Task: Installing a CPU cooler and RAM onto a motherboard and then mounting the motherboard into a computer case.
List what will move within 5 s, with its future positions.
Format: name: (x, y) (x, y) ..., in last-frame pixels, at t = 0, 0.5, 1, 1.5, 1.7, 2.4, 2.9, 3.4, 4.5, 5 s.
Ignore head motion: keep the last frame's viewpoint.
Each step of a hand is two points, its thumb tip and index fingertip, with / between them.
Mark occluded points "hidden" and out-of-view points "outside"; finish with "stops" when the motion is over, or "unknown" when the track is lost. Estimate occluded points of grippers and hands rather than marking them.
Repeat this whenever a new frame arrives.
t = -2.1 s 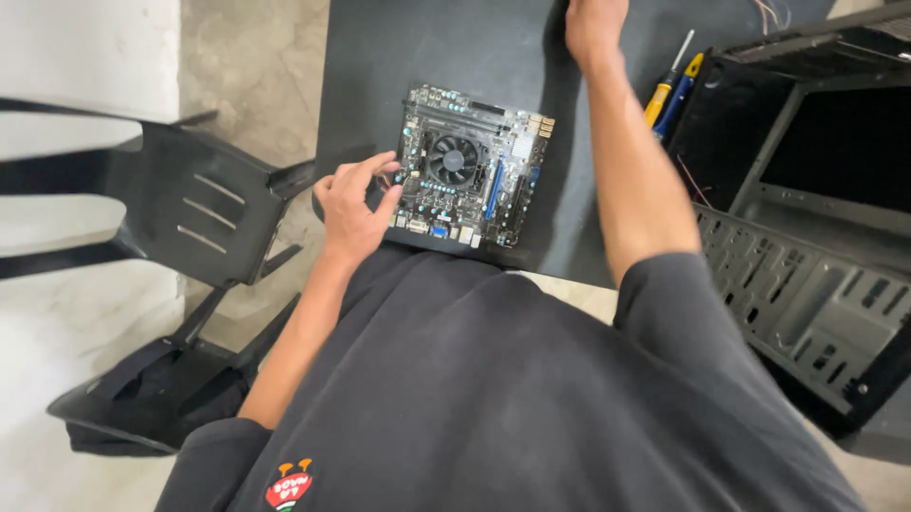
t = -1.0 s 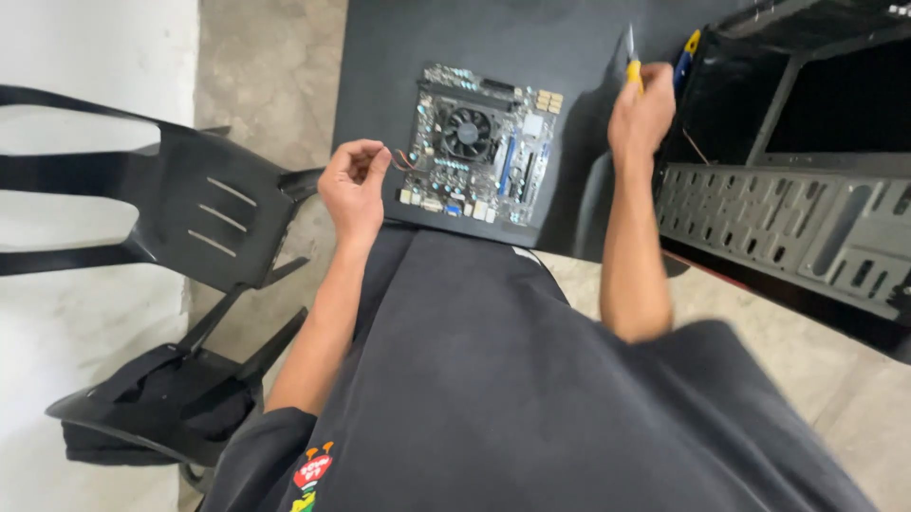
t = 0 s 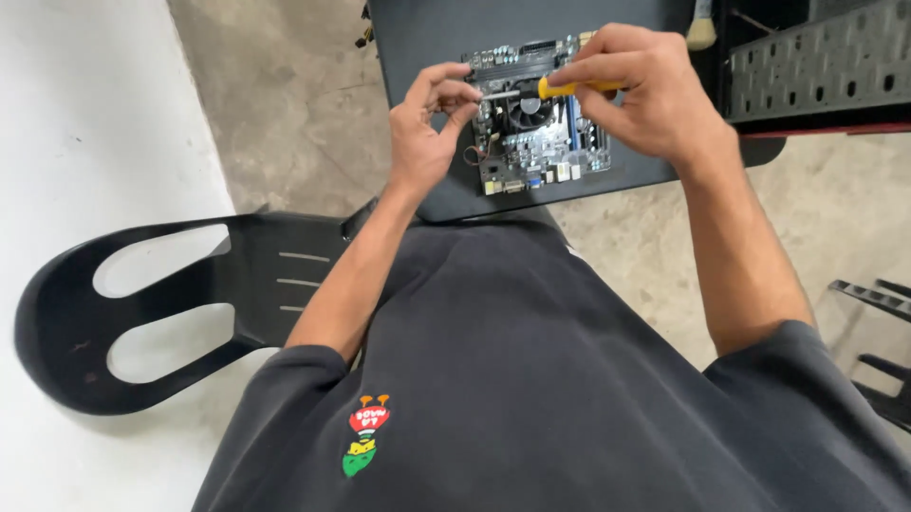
yellow-handled screwdriver: (548, 88) (544, 94) (547, 98) (555, 108) (554, 108) (527, 86) (510, 89) stops
small metal screw: (481, 97) (474, 102) (479, 113) (486, 130) (486, 127) hidden hidden hidden hidden hidden
left hand: (479, 104)/(469, 74) (470, 102)/(453, 73) (475, 113)/(465, 87) (479, 130)/(481, 106) (479, 126)/(477, 100) (484, 93)/(492, 73) (470, 122)/(488, 75) (466, 124)/(483, 76) (511, 94)/(500, 87) (522, 113)/(508, 98)
right hand: (580, 79)/(550, 81) (577, 88)/(545, 85) (579, 88)/(549, 87) (584, 101)/(558, 103) (582, 100)/(559, 102) (543, 82)/(528, 75) (517, 80)/(521, 86) (512, 79)/(521, 88) (513, 78)/(509, 71) (501, 79)/(532, 83)

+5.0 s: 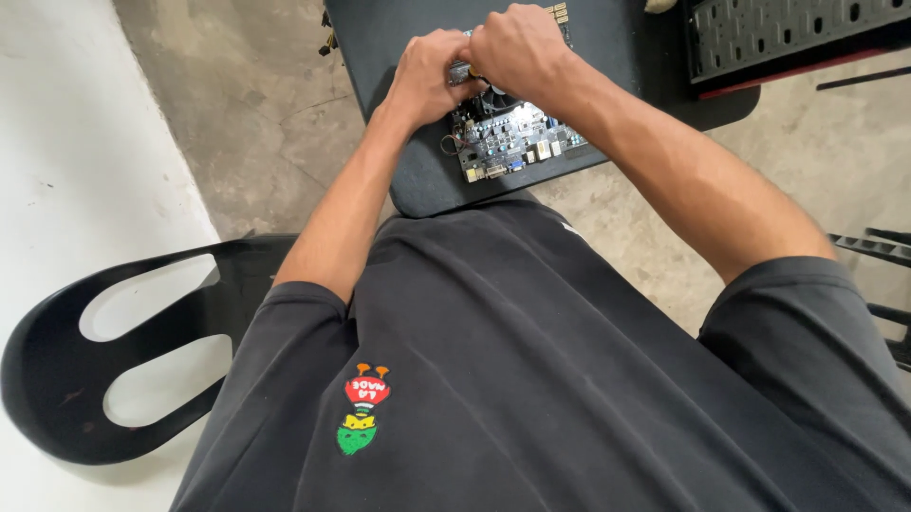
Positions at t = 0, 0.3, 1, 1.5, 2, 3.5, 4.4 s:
left hand: (489, 84)/(473, 69) (500, 89)/(473, 48) (492, 67)/(488, 5) (493, 72)/outside (481, 64)/(468, 58) (477, 65)/(475, 49) (450, 141)/(454, 141)
right hand: (464, 54)/(496, 55) (456, 51)/(486, 42) (469, 55)/(493, 55) (480, 59)/(465, 31) (456, 64)/(463, 43) (461, 62)/(471, 42) (486, 51)/(499, 66)

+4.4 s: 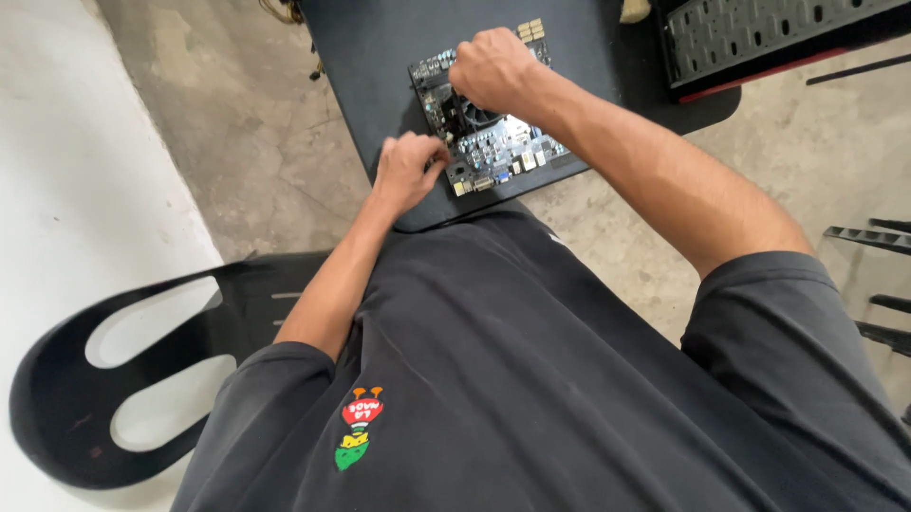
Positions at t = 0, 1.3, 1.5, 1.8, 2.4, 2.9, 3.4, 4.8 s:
yellow-handled screwdriver: hidden hidden (485, 47) (542, 64) (519, 74) (521, 72) (535, 65) (561, 82)
left hand: (442, 159)/(445, 158) (461, 145)/(444, 72) (476, 148)/(439, 60) (467, 145)/(450, 70) (472, 142)/(453, 66) (455, 140)/(453, 66) (451, 139)/(456, 68) (448, 43)/(431, 29)
right hand: (472, 71)/(485, 84) (460, 79)/(471, 69) (494, 46)/(525, 62) (547, 75)/(541, 86) (526, 84)/(527, 93) (529, 82)/(530, 94) (536, 85)/(544, 75) (556, 100)/(544, 92)

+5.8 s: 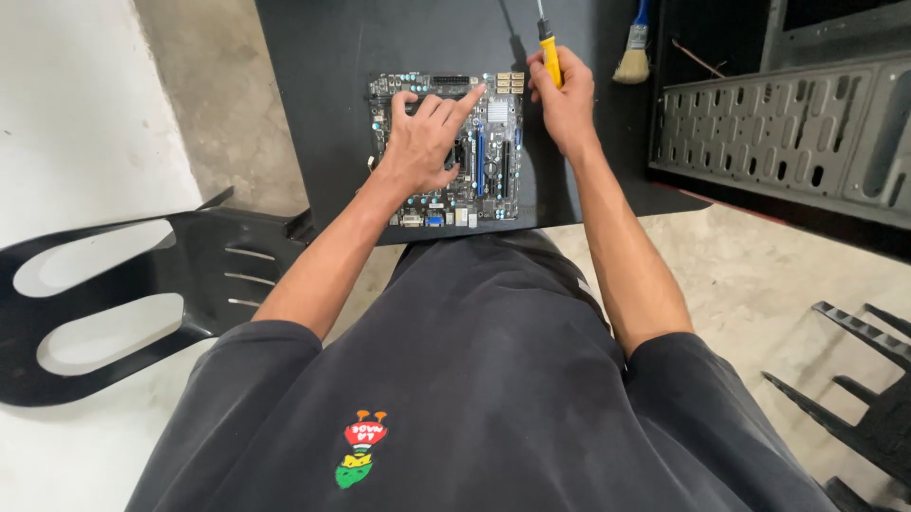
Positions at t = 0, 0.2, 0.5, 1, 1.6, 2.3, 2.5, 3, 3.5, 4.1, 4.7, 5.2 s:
yellow-handled screwdriver: (548, 47) (551, 42) outside outside (474, 5) (419, 193) (423, 182) (414, 176) (426, 157) hidden hidden hidden
small metal screw: hidden hidden hidden hidden hidden (333, 151) (350, 164) (349, 168) hidden hidden hidden hidden
left hand: (459, 165)/(476, 85) (459, 167)/(470, 79) (461, 173)/(465, 73) (453, 179)/(473, 91) (397, 95)/(388, 57) (337, 152)/(334, 139) (351, 166)/(348, 165) (351, 173)/(348, 172) (392, 154)/(392, 133) (383, 164)/(386, 122) (376, 176)/(384, 123) (408, 166)/(383, 127)
right hand: (534, 62)/(529, 67) (536, 55)/(530, 56) (536, 19)/(529, 11) unknown

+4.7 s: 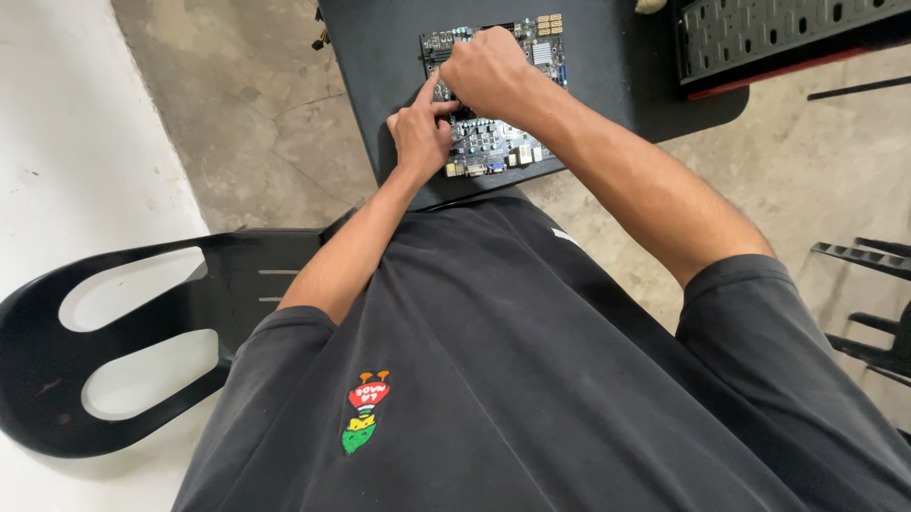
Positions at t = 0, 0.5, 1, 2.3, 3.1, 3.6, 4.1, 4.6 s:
left hand: (432, 125)/(436, 68) (471, 96)/(450, 53) (464, 94)/(462, 91) (470, 96)/(470, 68) (484, 105)/(463, 35) (477, 96)/(462, 26) (470, 94)/(464, 24) (467, 99)/(476, 30)
right hand: (473, 90)/(478, 92) (470, 89)/(463, 91) (468, 84)/(475, 70) (471, 85)/(463, 83) (470, 98)/(479, 92) (464, 100)/(462, 51) (457, 91)/(476, 87) (483, 85)/(480, 92)

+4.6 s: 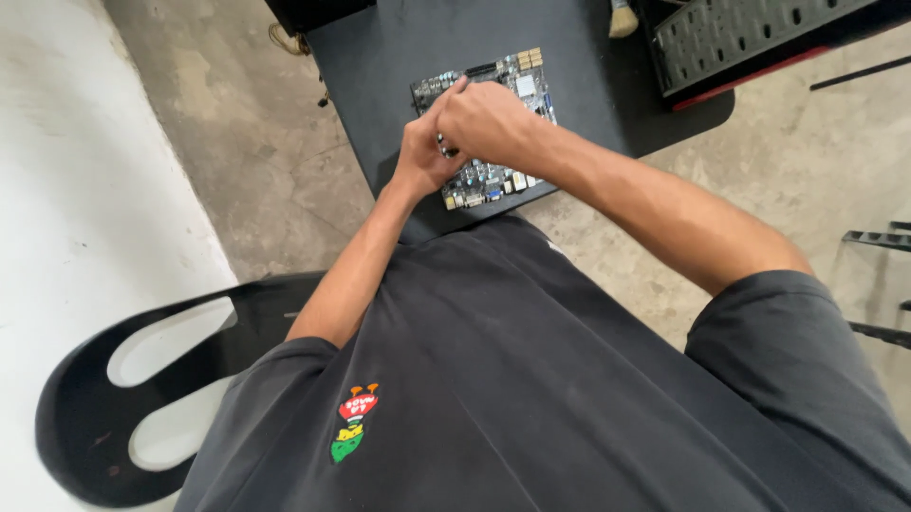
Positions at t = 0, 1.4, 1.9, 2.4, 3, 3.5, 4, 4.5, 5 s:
yellow-handled screwdriver: hidden hidden hidden (622, 234) (648, 198) (566, 48) (507, 84) (489, 82) (510, 75)
left hand: (462, 144)/(462, 84) (445, 167)/(438, 103) (438, 161)/(440, 106) outside outside (533, 66)/(530, 59) (514, 159)/(491, 91) (501, 157)/(486, 94) (507, 155)/(491, 82)
right hand: (475, 129)/(473, 136) (464, 134)/(476, 141) (457, 130)/(474, 139) (613, 248)/(611, 249) (632, 214)/(632, 208) (531, 68)/(531, 63) (507, 109)/(506, 109) (503, 110)/(501, 100) (517, 91)/(519, 81)

